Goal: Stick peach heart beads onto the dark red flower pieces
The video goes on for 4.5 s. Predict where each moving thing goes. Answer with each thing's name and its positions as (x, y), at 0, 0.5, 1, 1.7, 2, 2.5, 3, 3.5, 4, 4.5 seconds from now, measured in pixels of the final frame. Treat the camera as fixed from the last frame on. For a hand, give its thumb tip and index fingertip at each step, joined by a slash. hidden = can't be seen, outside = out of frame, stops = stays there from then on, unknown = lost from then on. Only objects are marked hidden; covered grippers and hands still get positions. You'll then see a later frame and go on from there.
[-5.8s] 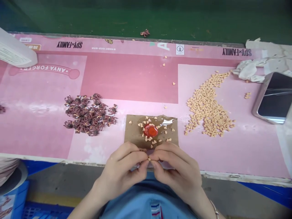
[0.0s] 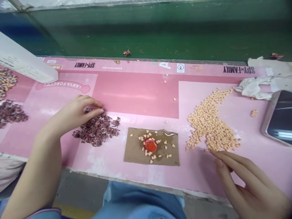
dark red flower piece: hidden (99, 112) (131, 166) (137, 169) (138, 166) (131, 154) (140, 163) (144, 160) (120, 62) (119, 56)
peach heart bead: hidden (205, 150) (184, 162) (150, 169) (154, 164) (158, 147) (151, 172) (150, 160) hidden hidden
left hand: (104, 105)/(101, 107) (105, 111)/(101, 110) (132, 157)/(143, 157) (145, 164)/(145, 172) (145, 163)/(146, 168) (130, 157)/(134, 140) (140, 162)/(140, 155) (143, 163)/(144, 156) (117, 63)/(116, 60) (109, 67)/(109, 76)
right hand: (215, 161)/(208, 156) (210, 156)/(206, 152) (187, 156)/(184, 161) (153, 165)/(150, 170) (159, 158)/(156, 164) (163, 147)/(158, 149) (158, 163)/(153, 171) (153, 171)/(147, 164) (217, 174)/(214, 160) (224, 178)/(228, 168)

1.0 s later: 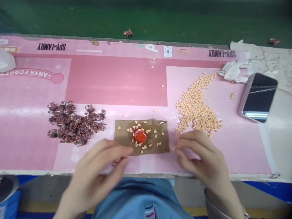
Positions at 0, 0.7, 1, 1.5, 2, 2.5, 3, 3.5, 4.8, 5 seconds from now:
dark red flower piece: (116, 162) (131, 164) (133, 161) (127, 153) (140, 165) (142, 158) (99, 45) (195, 40) stops
peach heart bead: (174, 148) (140, 162) (143, 156) (148, 137) (141, 164) (140, 152) hidden hidden hidden hidden
left hand: (120, 152)/(131, 150) (134, 157)/(135, 166) (135, 156)/(135, 161) (118, 152)/(121, 133) (127, 156)/(128, 149) (133, 156)/(132, 149) (95, 46)/(93, 42) (83, 49)/(87, 62) (138, 167)/(142, 175) (135, 165)/(136, 177)
right hand: (176, 142)/(173, 148) (142, 157)/(140, 163) (148, 149)/(145, 155) (152, 137)/(147, 140) (147, 155)/(142, 163) (144, 163)/(136, 157) (204, 155)/(201, 143) (209, 158)/(213, 149) (143, 167)/(142, 175) (142, 166)/(141, 173)

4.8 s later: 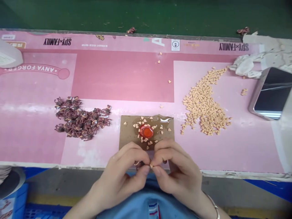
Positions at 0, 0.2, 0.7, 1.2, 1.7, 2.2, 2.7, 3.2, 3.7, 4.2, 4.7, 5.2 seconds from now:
dark red flower piece: (138, 164) (137, 167) (135, 168) (132, 170) (130, 159) (128, 149) (135, 156) (139, 159) (125, 123) (96, 27) (104, 26) (104, 26)
peach heart bead: (151, 166) (148, 165) (144, 163) (143, 163) (153, 135) (154, 133) (146, 153) (140, 153) (130, 123) hidden hidden hidden
left hand: (146, 162)/(150, 170) (142, 160)/(144, 171) (141, 159)/(144, 169) (138, 160)/(142, 170) (130, 148)/(136, 151) (126, 151)/(129, 139) (129, 156)/(134, 163) (133, 158)/(136, 167) (122, 121)/(123, 121) (99, 26)/(96, 29) (73, 93)/(79, 93) (91, 99)/(81, 101)
right hand: (151, 161)/(151, 169) (150, 160)/(149, 167) (150, 159)/(145, 163) (146, 159)/(145, 165) (158, 133)/(155, 138) (159, 131)/(154, 136) (151, 146)/(148, 155) (146, 153)/(140, 156) (188, 139)/(188, 128) (209, 143)/(203, 138) (208, 137)/(206, 136) (199, 131)/(198, 129)

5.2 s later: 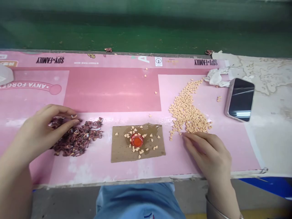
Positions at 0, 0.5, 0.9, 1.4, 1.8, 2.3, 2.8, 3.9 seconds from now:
dark red flower piece: (74, 117) (96, 142) (120, 168) (122, 169) (122, 168) (105, 160) (112, 160) (122, 166)
peach heart bead: hidden hidden (143, 170) (139, 169) (139, 166) (143, 143) (144, 144) (134, 167)
right hand: (185, 137)/(184, 135) (180, 132)/(178, 134) (144, 167)/(143, 175) (143, 163)/(140, 167) (141, 160)/(140, 169) (148, 140)/(143, 146) (148, 142)/(142, 147) (138, 168)/(133, 170)

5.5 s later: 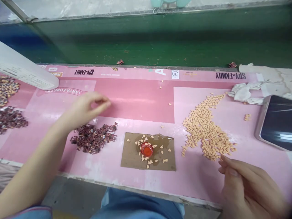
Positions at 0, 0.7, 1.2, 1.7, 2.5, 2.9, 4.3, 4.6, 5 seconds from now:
dark red flower piece: hidden (112, 129) (107, 144) (121, 158) (133, 175) (138, 176) (147, 190) (154, 191) (123, 178)
peach heart bead: hidden (184, 154) (174, 157) (150, 151) (139, 176) (142, 175) (142, 208) hidden hidden
left hand: (113, 102)/(112, 104) (115, 129)/(111, 131) (108, 147)/(108, 141) (118, 162)/(119, 156) (133, 177)/(132, 167) (136, 177)/(135, 170) (148, 182)/(141, 192) (150, 184)/(147, 181) (123, 182)/(115, 173)
right hand: (223, 164)/(221, 161) (189, 155)/(186, 156) (180, 155)/(176, 160) (160, 150)/(155, 155) (148, 172)/(140, 177) (148, 173)/(142, 180) (151, 198)/(137, 196) (171, 187)/(153, 181) (195, 216)/outside

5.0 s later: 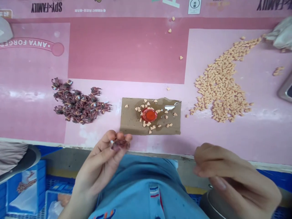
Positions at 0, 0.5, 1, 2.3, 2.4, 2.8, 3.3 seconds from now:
dark red flower piece: (120, 144) outside (142, 167) (140, 154) (140, 154) (134, 171) (138, 175)
peach heart bead: hidden hidden hidden hidden hidden (148, 182) (151, 119)
left hand: (120, 148)/(110, 139) (99, 190)/(91, 178) (144, 163)/(143, 157) (139, 150)/(143, 147) (139, 149)/(143, 147) (135, 168)/(137, 165) (132, 170)/(136, 170)
right hand: (202, 171)/(190, 175) (160, 155)/(154, 153) (153, 150)/(151, 150) (151, 151)/(151, 152) (151, 151)/(151, 152) (155, 169)/(152, 169) (163, 116)/(158, 122)

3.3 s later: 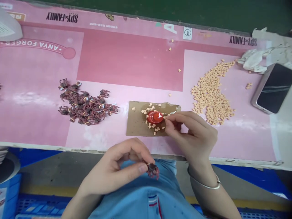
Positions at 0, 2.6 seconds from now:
dark red flower piece: (153, 170) outside
left hand: (146, 165)/(153, 164) (110, 87)/(99, 90)

